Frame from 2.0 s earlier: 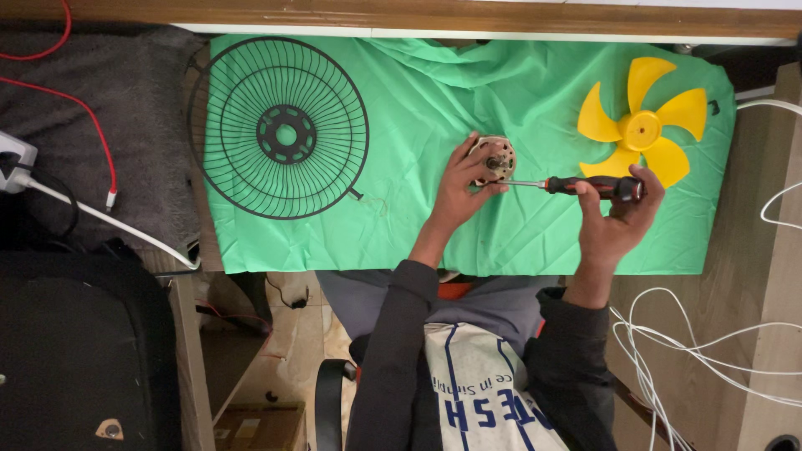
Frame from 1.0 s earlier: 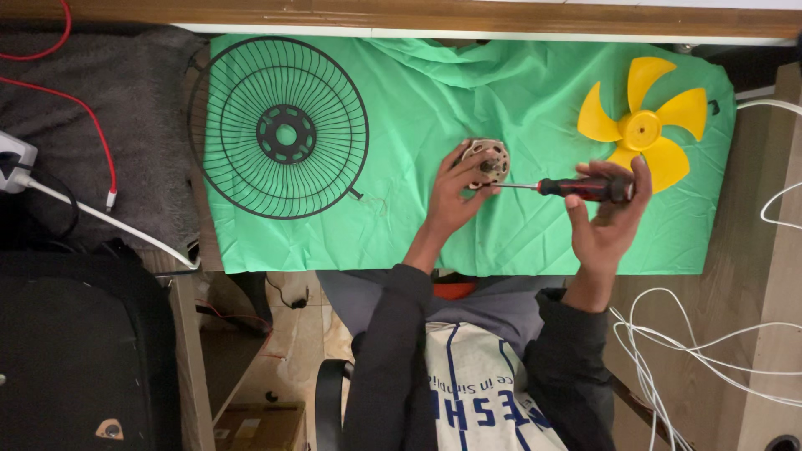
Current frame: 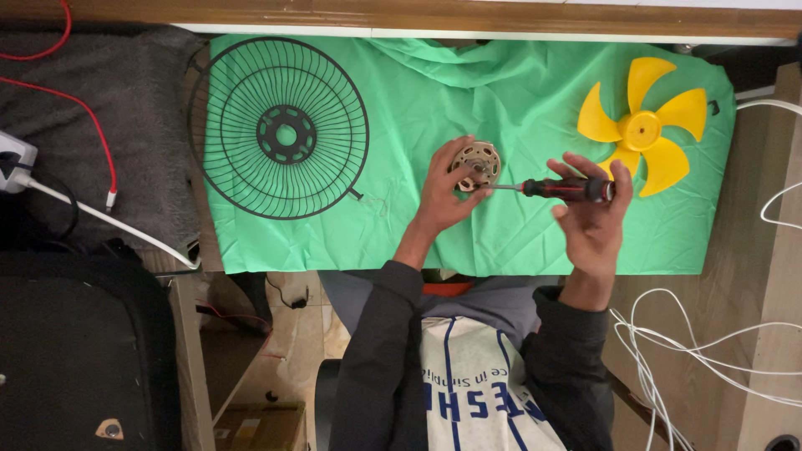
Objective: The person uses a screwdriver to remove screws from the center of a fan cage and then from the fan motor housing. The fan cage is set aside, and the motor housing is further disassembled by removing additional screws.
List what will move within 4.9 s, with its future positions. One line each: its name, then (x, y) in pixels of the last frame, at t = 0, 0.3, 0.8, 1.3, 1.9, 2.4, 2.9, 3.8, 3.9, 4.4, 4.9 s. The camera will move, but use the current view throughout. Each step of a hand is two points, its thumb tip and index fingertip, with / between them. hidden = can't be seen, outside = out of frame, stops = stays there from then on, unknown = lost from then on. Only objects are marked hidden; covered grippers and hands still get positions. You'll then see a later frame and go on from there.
left hand: (490, 192)/(478, 175) (493, 197)/(477, 182) (489, 194)/(482, 182) (489, 193)/(480, 182) (487, 191)/(474, 183) (487, 189)/(472, 183) (486, 188)/(472, 181) (486, 188)/(473, 152) (487, 188)/(473, 183) stops
right hand: (557, 214)/(615, 171) (552, 186)/(611, 172) (558, 184)/(613, 168) (556, 179)/(581, 160) (548, 201)/(572, 164) (528, 194)/(574, 158) (529, 203)/(567, 164) (536, 192)/(565, 159) (535, 194)/(562, 162) (529, 191)/(557, 163) (527, 187)/(561, 163)

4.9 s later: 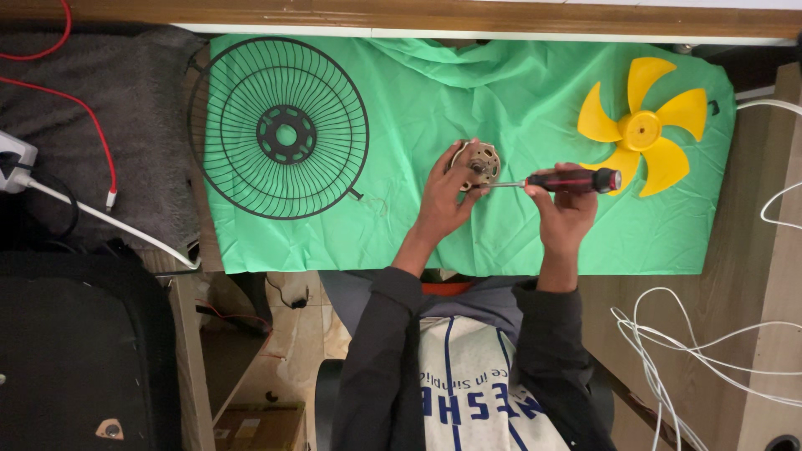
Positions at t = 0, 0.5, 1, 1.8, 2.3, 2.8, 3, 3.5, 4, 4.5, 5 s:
left hand: (486, 188)/(475, 180) (487, 189)/(473, 183) (485, 191)/(474, 183) (491, 192)/(474, 176) (486, 189)/(477, 183) (484, 187)/(476, 183) (483, 185)/(477, 181) (483, 186)/(477, 182) (483, 189)/(474, 179) (486, 184)/(479, 160) (477, 175)/(485, 162)
right hand: (526, 187)/(560, 163) (528, 182)/(559, 161) (521, 185)/(547, 169) (524, 186)/(558, 158) (522, 187)/(555, 167) (518, 185)/(541, 164) (523, 193)/(541, 166) (525, 190)/(544, 163) (516, 185)/(537, 162) (554, 188)/(558, 158) (534, 173)/(541, 166)

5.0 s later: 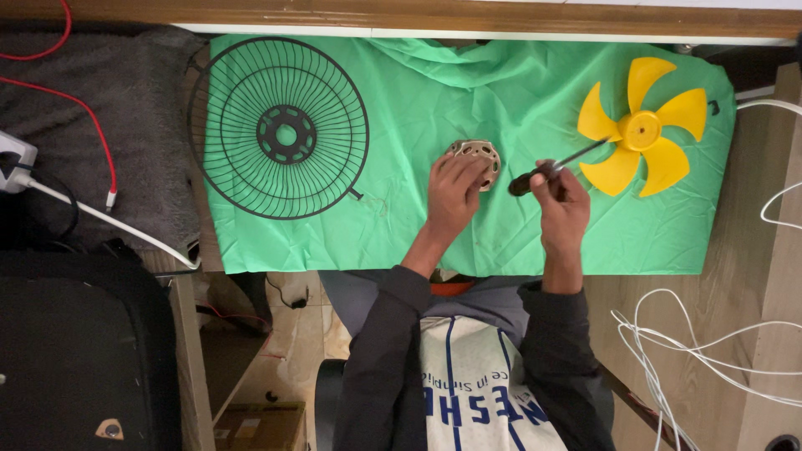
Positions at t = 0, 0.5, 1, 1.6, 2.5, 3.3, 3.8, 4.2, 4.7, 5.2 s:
black and red screwdriver: (554, 168) (600, 167) (550, 190) (568, 160) (604, 192) (597, 211) (542, 195) (543, 145) (508, 165) (512, 179)
left hand: (477, 174)/(485, 162) (477, 175)/(489, 161) (479, 173)/(487, 164) (496, 170)/(491, 165) (476, 175)/(488, 160) (472, 176)/(488, 160) (471, 176)/(490, 158) (491, 194)/(486, 165) (482, 193)/(478, 145) (481, 193)/(480, 145)
right hand: (534, 173)/(541, 165) (527, 178)/(585, 147) (496, 182)/(505, 160) (530, 171)/(537, 158) (536, 194)/(571, 169) (525, 196)/(549, 173) (496, 184)/(496, 160) (524, 177)/(529, 159) (506, 206)/(527, 185) (504, 215)/(529, 188)

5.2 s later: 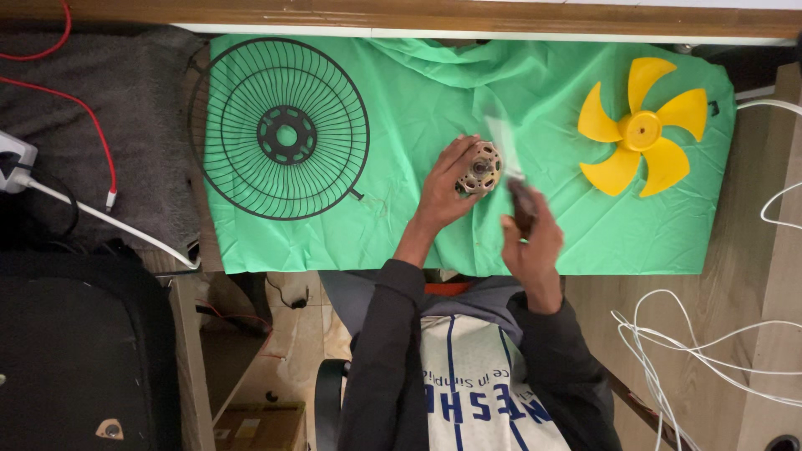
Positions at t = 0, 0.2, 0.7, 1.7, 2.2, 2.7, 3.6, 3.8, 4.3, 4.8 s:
black and red screwdriver: (513, 179) (491, 161) (504, 161) (570, 182) (546, 187) (549, 192) (540, 190) (540, 190) (540, 182) (540, 183)
left hand: (482, 193)/(481, 145) (482, 193)/(481, 145) (485, 189)/(480, 145) (479, 188)/(481, 152) (474, 195)/(480, 154) (479, 190)/(473, 161) (491, 192)/(478, 186) (492, 193)/(479, 185) (488, 189)/(475, 182) (490, 190)/(473, 182)
right hand: (505, 215)/(530, 187) (492, 203)/(513, 178) (503, 203)/(508, 185) (571, 195)/(620, 173) (546, 196)/(592, 167) (543, 203)/(598, 173) (541, 207)/(567, 173) (530, 200)/(561, 172) (532, 193)/(560, 153) (539, 196)/(576, 154)

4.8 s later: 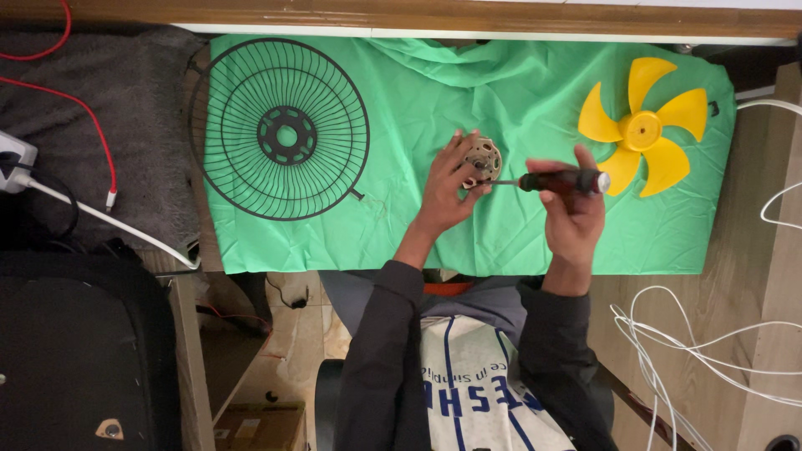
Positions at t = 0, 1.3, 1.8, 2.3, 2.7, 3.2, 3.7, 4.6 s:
right hand: (540, 195)/(577, 153) (527, 184)/(567, 162) (535, 185)/(575, 162) (526, 187)/(561, 165) (545, 187)/(575, 162) (542, 193)/(568, 164) (542, 198)/(570, 164) (548, 202)/(585, 168)

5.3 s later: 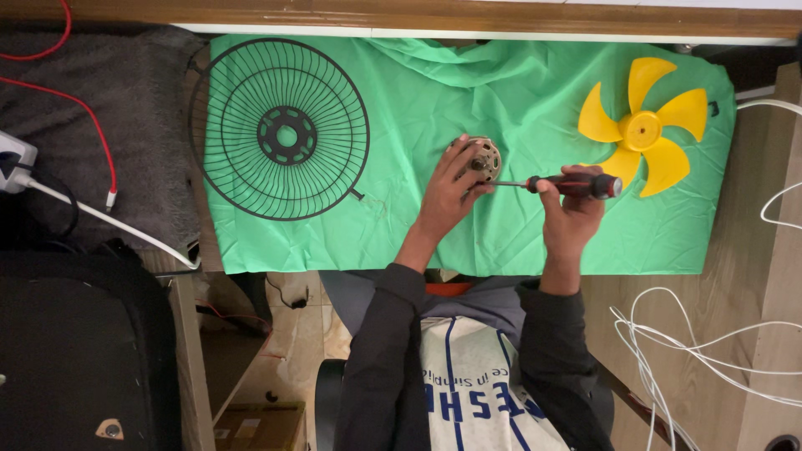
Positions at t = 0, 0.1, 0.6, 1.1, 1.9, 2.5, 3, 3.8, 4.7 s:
left hand: (492, 189)/(480, 179) (492, 189)/(481, 178) (491, 192)/(480, 178) (491, 189)/(480, 180) (492, 188)/(480, 178) (490, 186)/(480, 180) (491, 190)/(467, 160) (484, 192)/(471, 176) (484, 190)/(472, 174)
right hand: (540, 179)/(571, 167) (533, 184)/(566, 165) (547, 185)/(575, 165) (536, 190)/(567, 166) (549, 192)/(592, 163) (544, 184)/(572, 162) (552, 190)/(575, 174) (538, 196)/(593, 160) (538, 187)/(564, 173)

